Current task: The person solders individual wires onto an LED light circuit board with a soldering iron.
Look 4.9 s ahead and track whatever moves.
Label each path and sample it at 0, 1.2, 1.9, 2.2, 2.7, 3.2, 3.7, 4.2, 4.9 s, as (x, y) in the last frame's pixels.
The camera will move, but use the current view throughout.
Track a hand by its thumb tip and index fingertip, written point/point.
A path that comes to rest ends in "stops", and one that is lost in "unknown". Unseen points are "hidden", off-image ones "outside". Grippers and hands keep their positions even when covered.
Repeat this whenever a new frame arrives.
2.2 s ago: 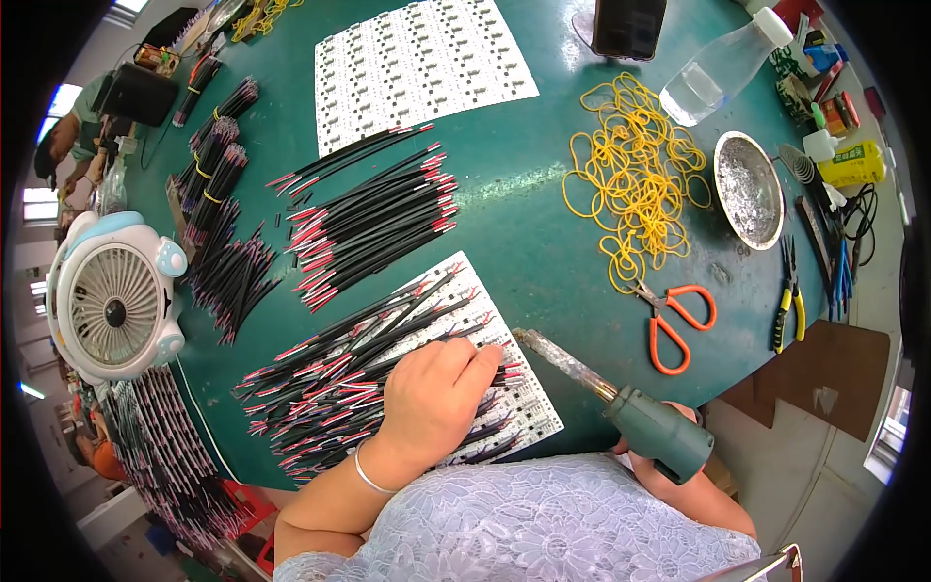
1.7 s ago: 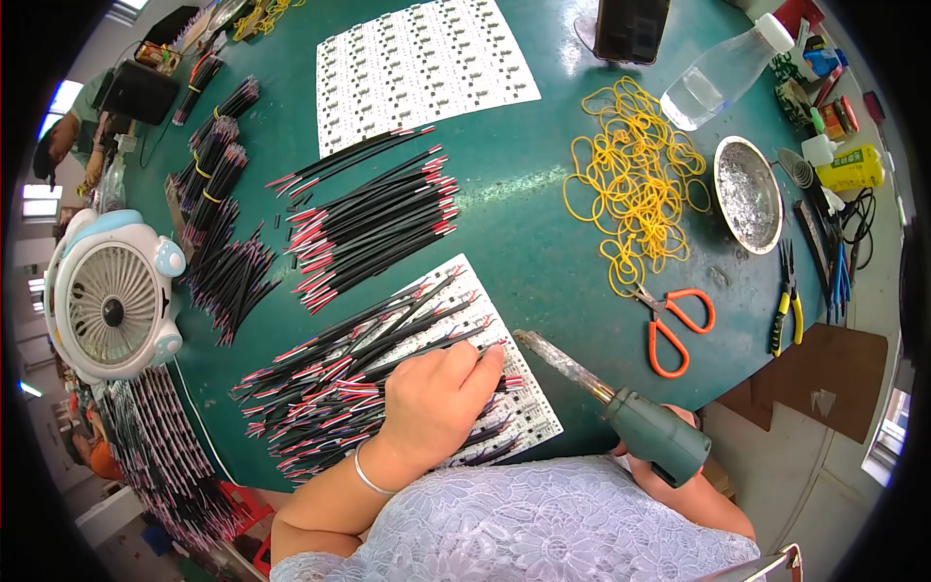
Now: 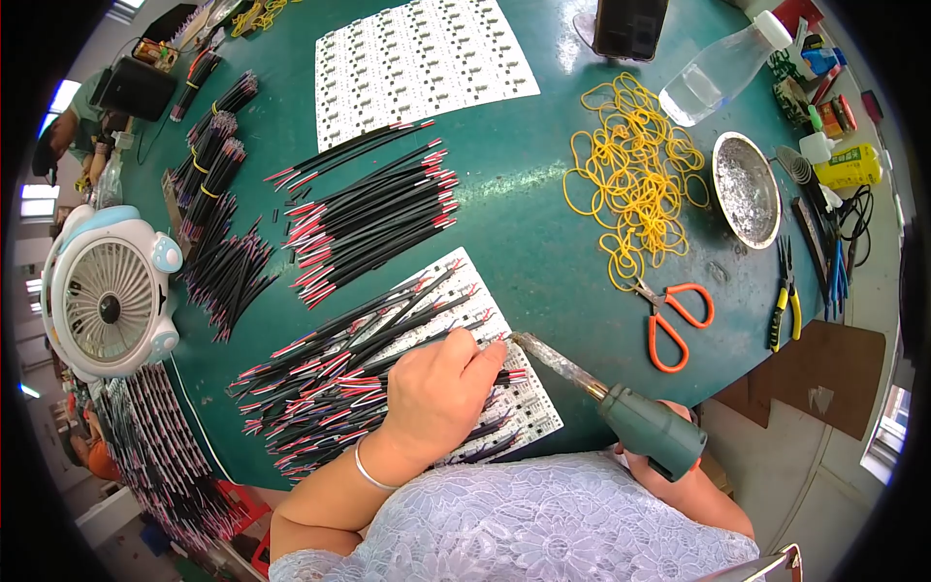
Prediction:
green soldering gun: (633, 415) (669, 431) (632, 413) (630, 412) (791, 326) (670, 403) (658, 418) (646, 420) (654, 431)
small handful of black wires with red tips: hidden (496, 374) (510, 373) (509, 372) (503, 382) (504, 375) (511, 403) (517, 397) (515, 394)
right hand: (626, 438)/(620, 419) (639, 457)/(633, 437) (607, 448)/(608, 426) (608, 446)/(608, 423) (768, 357)/(770, 329) (645, 439)/(650, 406) (638, 446)/(637, 429) (625, 451)/(622, 435) (625, 456)/(622, 437)

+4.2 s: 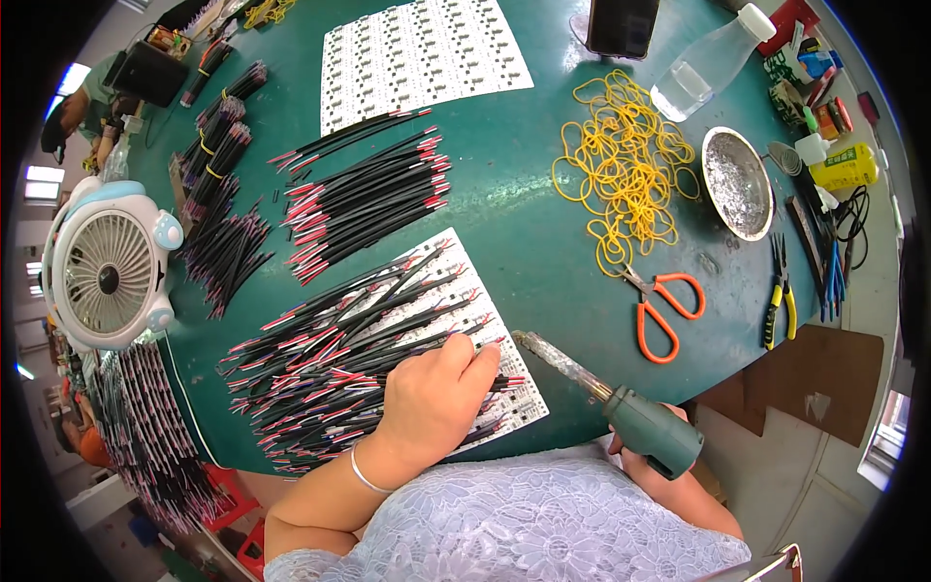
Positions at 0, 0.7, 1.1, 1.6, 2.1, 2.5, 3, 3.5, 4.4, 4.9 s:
green soldering gun: (636, 415) (644, 426) (631, 422) (644, 432) (626, 428) (660, 430) (644, 435) (629, 434) (632, 437) (625, 443)
small handful of black wires with red tips: (502, 383) (501, 381) (499, 379) (496, 376) (493, 373) (492, 369) (507, 400) stops
left hand: (482, 373)/(490, 355) (467, 382)/(493, 353) (469, 380)/(493, 354) (468, 378)/(492, 355) (465, 370)/(491, 353) (474, 370)/(492, 352) (483, 396)/(499, 382) (490, 393)/(500, 374) (482, 392)/(506, 375) (483, 391)/(505, 375)
right hand: (614, 446)/(611, 430) (614, 452)/(610, 432) (609, 446)/(605, 429) (615, 444)/(613, 434) (615, 447)/(610, 433) (631, 451)/(621, 435) (619, 457)/(616, 448) (606, 454)/(601, 443) (609, 455)/(606, 444) (614, 455)/(608, 446)

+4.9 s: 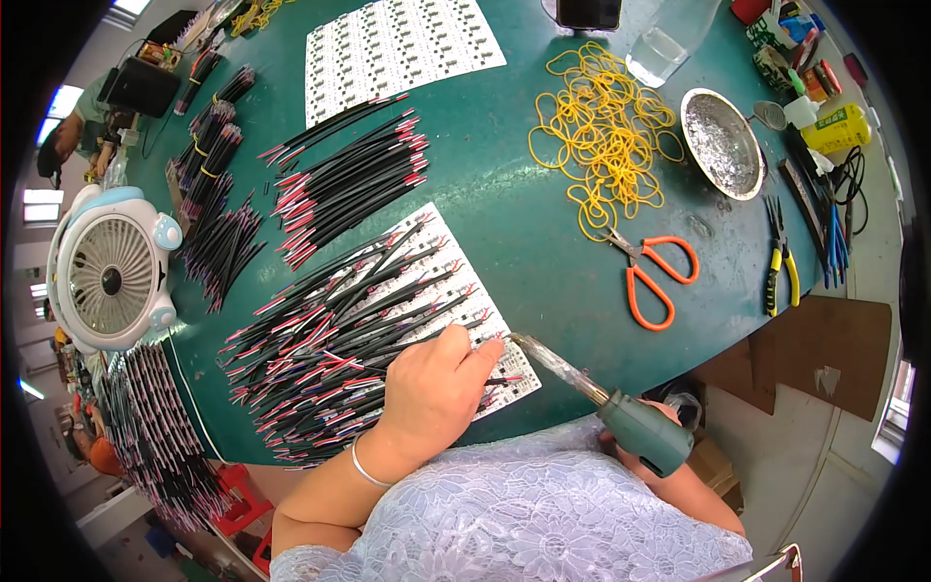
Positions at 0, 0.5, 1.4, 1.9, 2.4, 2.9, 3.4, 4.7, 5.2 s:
green soldering gun: (627, 419) (634, 418) (669, 404) (666, 416) (653, 421) (645, 421) (645, 422) (653, 426) (641, 431)
small handful of black wires with red tips: (495, 381) (493, 378) (457, 393) (504, 368) (499, 404) (505, 402) (503, 403) (495, 400) (496, 399)
left hand: (475, 368)/(496, 350) (473, 367)/(495, 350) (467, 411)/(455, 384) (490, 376)/(501, 361) (490, 389)/(502, 372) (497, 386)/(511, 368) (495, 386)/(509, 369) stops
right hand: (616, 433)/(610, 423) (615, 435)/(612, 423) (653, 442)/(637, 392) (643, 445)/(634, 428) (626, 446)/(623, 434) (619, 441)/(614, 432) (626, 441)/(622, 438) (626, 445)/(622, 438) (623, 448)/(621, 437)

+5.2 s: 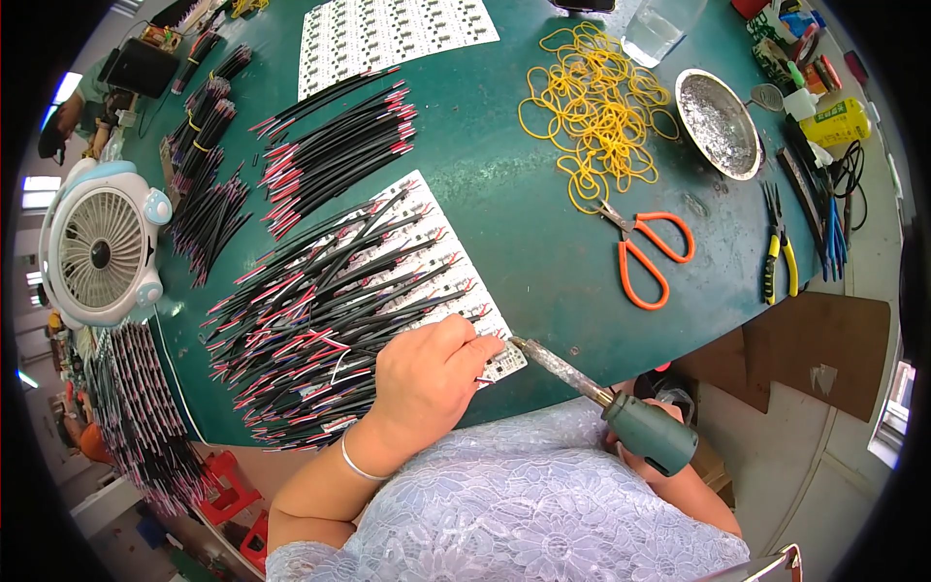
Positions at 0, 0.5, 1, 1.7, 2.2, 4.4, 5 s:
green soldering gun: (633, 419) (669, 406) (658, 421) (643, 424) (637, 422) (666, 422) (694, 388)
small handful of black wires with red tips: (480, 378) (474, 376) (490, 362) (496, 358) (495, 357) hidden hidden
left hand: (474, 361)/(493, 347) (460, 383)/(471, 368) (479, 385)/(494, 368) (491, 376)/(494, 374) (492, 374)/(490, 377) unknown
right hand: (614, 437)/(613, 425) (647, 432)/(637, 407) (636, 448)/(630, 433) (617, 451)/(614, 430) (616, 449)/(618, 428) (637, 451)/(631, 439) (675, 431)/(652, 387)

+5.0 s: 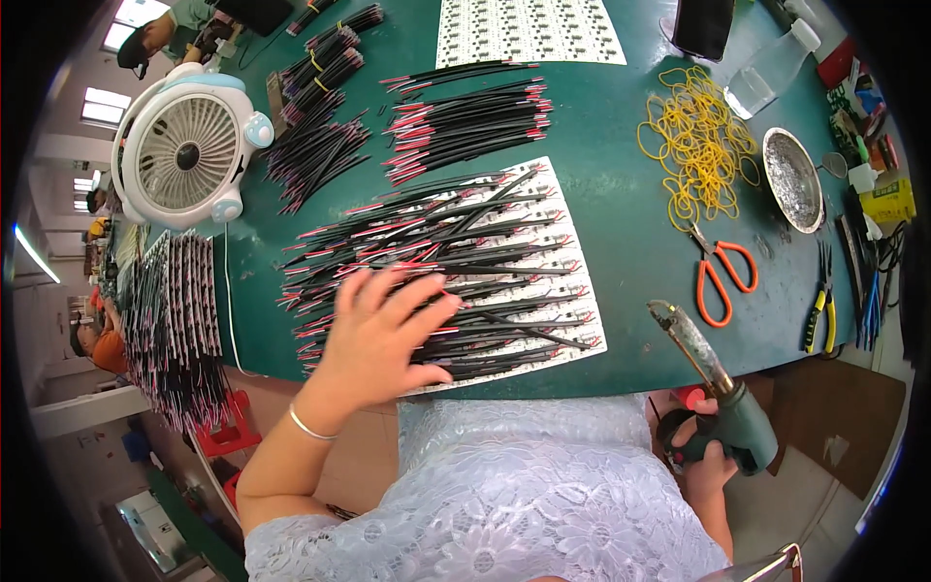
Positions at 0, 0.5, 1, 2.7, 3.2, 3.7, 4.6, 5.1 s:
green soldering gun: (735, 410) (744, 418) (755, 393) (748, 326) (755, 331) (758, 329) (778, 320) (732, 274)
circuit board with soldered wires: (458, 279) (460, 277) (330, 288) (158, 323) stops
blank white LED circuit board: (528, 29) (528, 29) (528, 29) (529, 28) (531, 41) (535, 45) (479, 191) (534, 295)
left hand: (443, 370)/(444, 296) (341, 344)/(349, 278) (181, 335)/(193, 295) (461, 28)/outside (484, 24)/outside (485, 29)/(479, 2) (409, 110)/(423, 72) (497, 316)/(514, 246)
right hand: (712, 445)/(698, 405) (716, 453)/(716, 398) (726, 427)/(715, 378) (736, 362)/(727, 325) (735, 363)/(732, 326) (738, 364)/(735, 326) (754, 345)/(758, 307) (722, 304)/(710, 267)

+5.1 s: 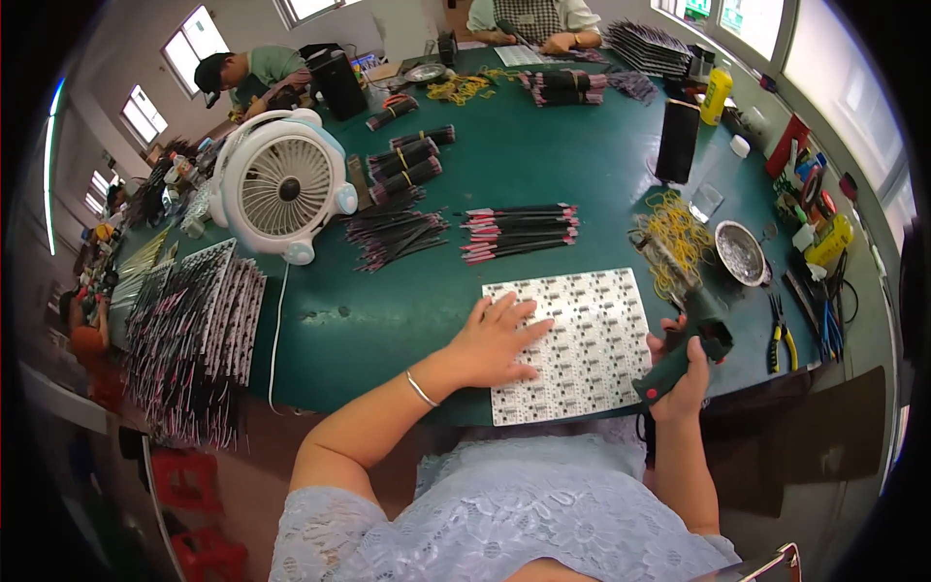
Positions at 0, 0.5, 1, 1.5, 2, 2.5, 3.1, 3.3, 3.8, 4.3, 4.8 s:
green soldering gun: (698, 317) (684, 292) (685, 296) (601, 228) (615, 257) (696, 230) (602, 263) (637, 256) (693, 184) (725, 226) (738, 267)
thick bundle of black wires: (406, 179) (406, 179) (406, 184) (518, 233) (577, 281) (513, 262) (558, 285) (579, 280) (617, 301) (402, 215) (400, 220)
yellow rubber band: (407, 179) (407, 179) (406, 186) (517, 239) (577, 281) (517, 260) (561, 283) (583, 278) (658, 262) hidden hidden
left hand: (531, 373)/(546, 319) (447, 206)/(440, 187) (413, 194)/(400, 177) (528, 256)/(536, 223) (588, 316)/(586, 269) (532, 286)/(523, 250) (569, 326)/(559, 262) (591, 329)/(588, 259) (619, 352)/(627, 285) (385, 239)/(403, 198) (395, 224)/(408, 179)
right hand: (695, 337)/(683, 318) (682, 311)/(666, 301) (687, 316)/(670, 302) (564, 261)/(577, 238) (594, 288)/(617, 249) (648, 250)/(649, 250) (579, 284)/(594, 252) (604, 286)/(612, 262) (673, 212)/(680, 201) (706, 255)/(718, 240) (706, 304)/(715, 285)

